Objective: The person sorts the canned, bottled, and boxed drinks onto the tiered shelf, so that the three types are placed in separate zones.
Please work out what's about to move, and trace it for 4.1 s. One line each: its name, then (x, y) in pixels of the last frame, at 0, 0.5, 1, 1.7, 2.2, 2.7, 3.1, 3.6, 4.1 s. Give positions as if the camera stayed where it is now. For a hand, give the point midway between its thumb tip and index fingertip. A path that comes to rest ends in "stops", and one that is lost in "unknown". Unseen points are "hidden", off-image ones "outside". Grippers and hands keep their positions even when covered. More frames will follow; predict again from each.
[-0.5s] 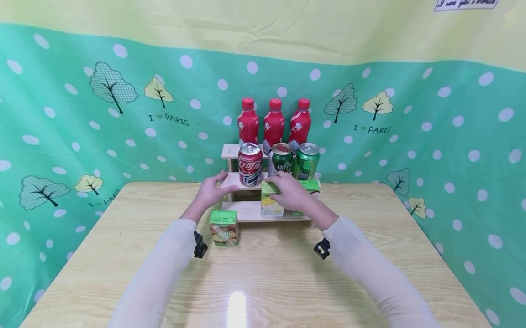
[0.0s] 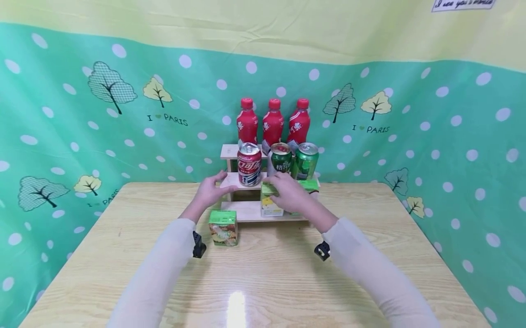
green juice carton with pale fruit picture: (224, 228) (224, 228) (224, 228) (223, 227) (228, 229) (233, 212) (235, 205) (238, 204) hidden
right hand: (263, 191) (237, 207) (223, 216) (216, 219) (219, 221) (226, 204) (226, 198) (231, 195) unknown

